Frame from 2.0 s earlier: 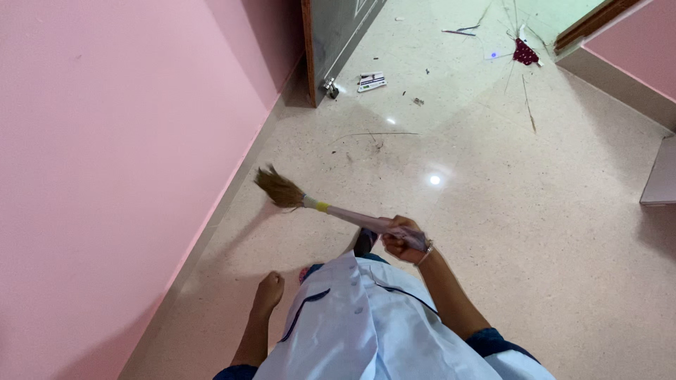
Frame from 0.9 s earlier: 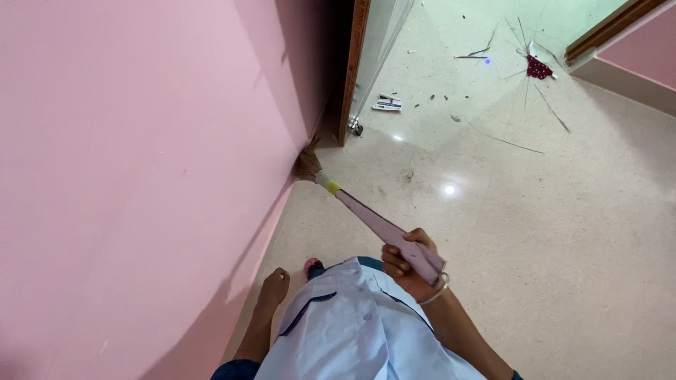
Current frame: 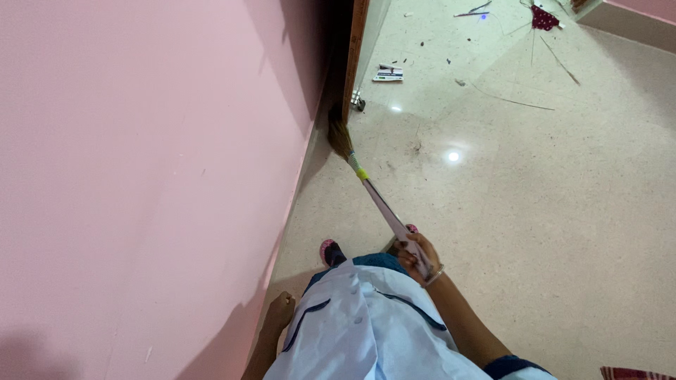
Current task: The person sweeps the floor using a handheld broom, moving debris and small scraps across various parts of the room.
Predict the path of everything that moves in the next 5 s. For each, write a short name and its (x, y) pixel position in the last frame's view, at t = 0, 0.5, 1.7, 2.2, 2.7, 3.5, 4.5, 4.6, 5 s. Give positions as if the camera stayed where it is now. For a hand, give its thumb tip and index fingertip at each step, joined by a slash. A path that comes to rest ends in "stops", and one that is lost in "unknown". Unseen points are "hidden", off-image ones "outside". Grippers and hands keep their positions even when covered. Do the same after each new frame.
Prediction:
grass broom with grey handle: (374, 193) (457, 170) (466, 112) (485, 119) (438, 99) (510, 107) (550, 126) (561, 151) (550, 201)
flattened white and blue carton: (389, 74) (389, 74) (435, 32) (394, 69) stops
long thin loose straw: (515, 102) (515, 102) (515, 102) (515, 102) (515, 102) (602, 15) (541, 78) stops
small white paper scrap: hidden (445, 93) (478, 67) stops
left hand: (298, 293)/(294, 295) (336, 264)/(332, 264) (328, 165)/(324, 166) (341, 150)/(336, 151) (330, 155)/(325, 156) (336, 151)/(331, 152) (376, 161)/(368, 162) (390, 160)/(381, 162) (438, 159)/(429, 159)
right hand: (410, 234)/(405, 241) (473, 224)/(470, 212) (463, 153)/(465, 152) (470, 185)/(471, 178) (404, 109)/(400, 113) (497, 174)/(492, 164) (540, 184)/(543, 174) (542, 213)/(544, 201) (523, 230)/(510, 229)

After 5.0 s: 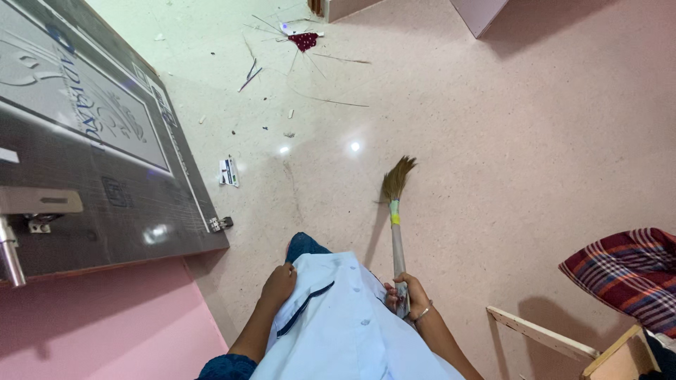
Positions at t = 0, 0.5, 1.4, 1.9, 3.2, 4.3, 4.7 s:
grass broom with grey handle: (396, 232) (369, 153) (421, 87) (389, 40) outside outside outside
dark red dotted cloth scrap: (303, 41) (303, 41) (303, 41) (303, 41) (303, 41) outside (306, 1)
long white paper strip: (289, 31) (289, 31) (289, 31) (289, 31) (289, 31) outside outside
left hand: (294, 269)/(291, 270) (282, 242)/(279, 246) outside outside (364, 101)/(361, 107) (430, 83)/(429, 93) (430, 66)/(425, 74)
right hand: (396, 276)/(388, 282) (350, 189)/(358, 191) (409, 109)/(411, 116) (416, 64)/(424, 68) (476, 4)/(468, 6) outside outside

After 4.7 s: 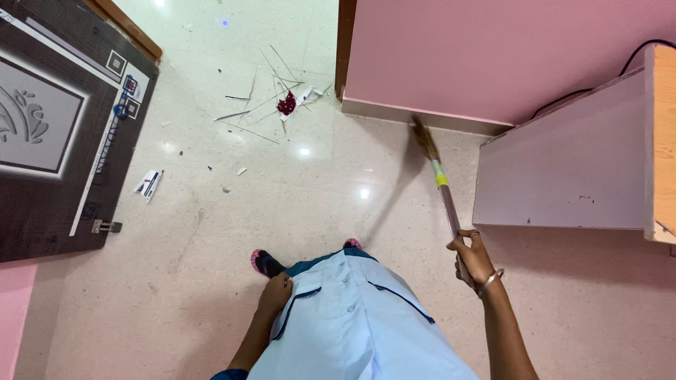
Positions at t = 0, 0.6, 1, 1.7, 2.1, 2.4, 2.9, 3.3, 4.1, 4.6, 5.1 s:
grass broom with grey handle: (446, 196) (343, 169) (339, 176) (249, 131) (272, 196) (286, 286) (281, 200) (243, 239) (218, 255) (155, 289) (154, 312)
dark red dotted cloth scrap: (286, 103) (286, 103) (286, 103) (256, 78) (266, 82) stops
long white paper strip: (303, 97) (303, 97) (303, 97) (266, 99) stops
left hand: (291, 277)/(288, 278) (270, 279)/(269, 282) (252, 274)/(252, 275) (283, 319)/(284, 326) (331, 301)/(332, 303) (358, 319)/(362, 321) (352, 320)/(353, 321) (344, 315)/(345, 317) (319, 349)/(324, 350) (311, 377)/(317, 376) (261, 351)/(266, 351)
right hand: (450, 244)/(457, 233) (344, 204)/(353, 194) (373, 217)/(365, 213) (292, 160)/(275, 170) (326, 220)/(325, 223) (329, 262)/(327, 260) (330, 175)/(336, 180) (301, 271)/(291, 246) (244, 204)/(247, 214) (204, 304)/(214, 295) (187, 279)/(194, 274)

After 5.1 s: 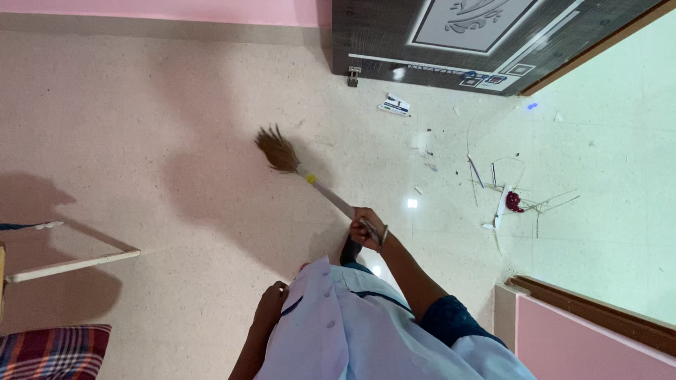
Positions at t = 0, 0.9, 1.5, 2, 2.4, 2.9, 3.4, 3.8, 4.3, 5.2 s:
grass broom with grey handle: (322, 190) (389, 162) (405, 137) (420, 108) (379, 131) (447, 134) (413, 145) (495, 164) (421, 131) (344, 177)
flattened white and blue carton: (396, 106) (396, 106) (396, 106) (495, 45) (513, 117) stops
thin blue and white strip: (475, 171) (475, 171) (475, 171) (475, 171) (475, 171) (475, 171) (475, 171) (543, 133) (500, 176) (500, 176)
left hand: (287, 288)/(285, 288) (317, 234)/(313, 236) (275, 219)/(271, 224) (265, 172)/(262, 175) (272, 148)/(267, 151) (302, 160)/(297, 162) (334, 157)/(330, 157) (345, 139)/(339, 140) (348, 72)/(343, 72) (289, 89)/(288, 88)
right hand: (355, 216)/(360, 222) (397, 213)/(402, 205) (453, 172)/(444, 174) (395, 143)/(398, 154) (396, 182)/(392, 188) (406, 169)/(419, 169) (415, 193)/(416, 200) (462, 194)/(456, 202) (402, 177)/(402, 174) (285, 176)/(294, 183)

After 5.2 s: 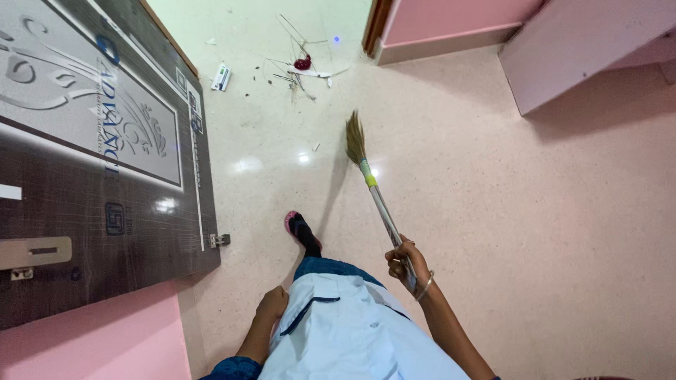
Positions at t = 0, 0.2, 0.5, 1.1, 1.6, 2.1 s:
grass broom with grey handle: (377, 196) (397, 249) (396, 258) (338, 229) (295, 178) (380, 223)
small white paper scrap: (316, 147) (316, 147) (316, 147) (316, 147) (224, 94) hidden
left hand: (288, 288)/(284, 291) (288, 303)/(285, 303) (275, 310)/(272, 312) (247, 276)/(246, 278) (200, 268)/(199, 268) (263, 250)/(261, 250)
right hand: (398, 250)/(396, 242) (390, 281)/(386, 286) (381, 289)/(384, 297) (303, 255)/(308, 260) (312, 220)/(317, 224) (362, 246)/(363, 258)

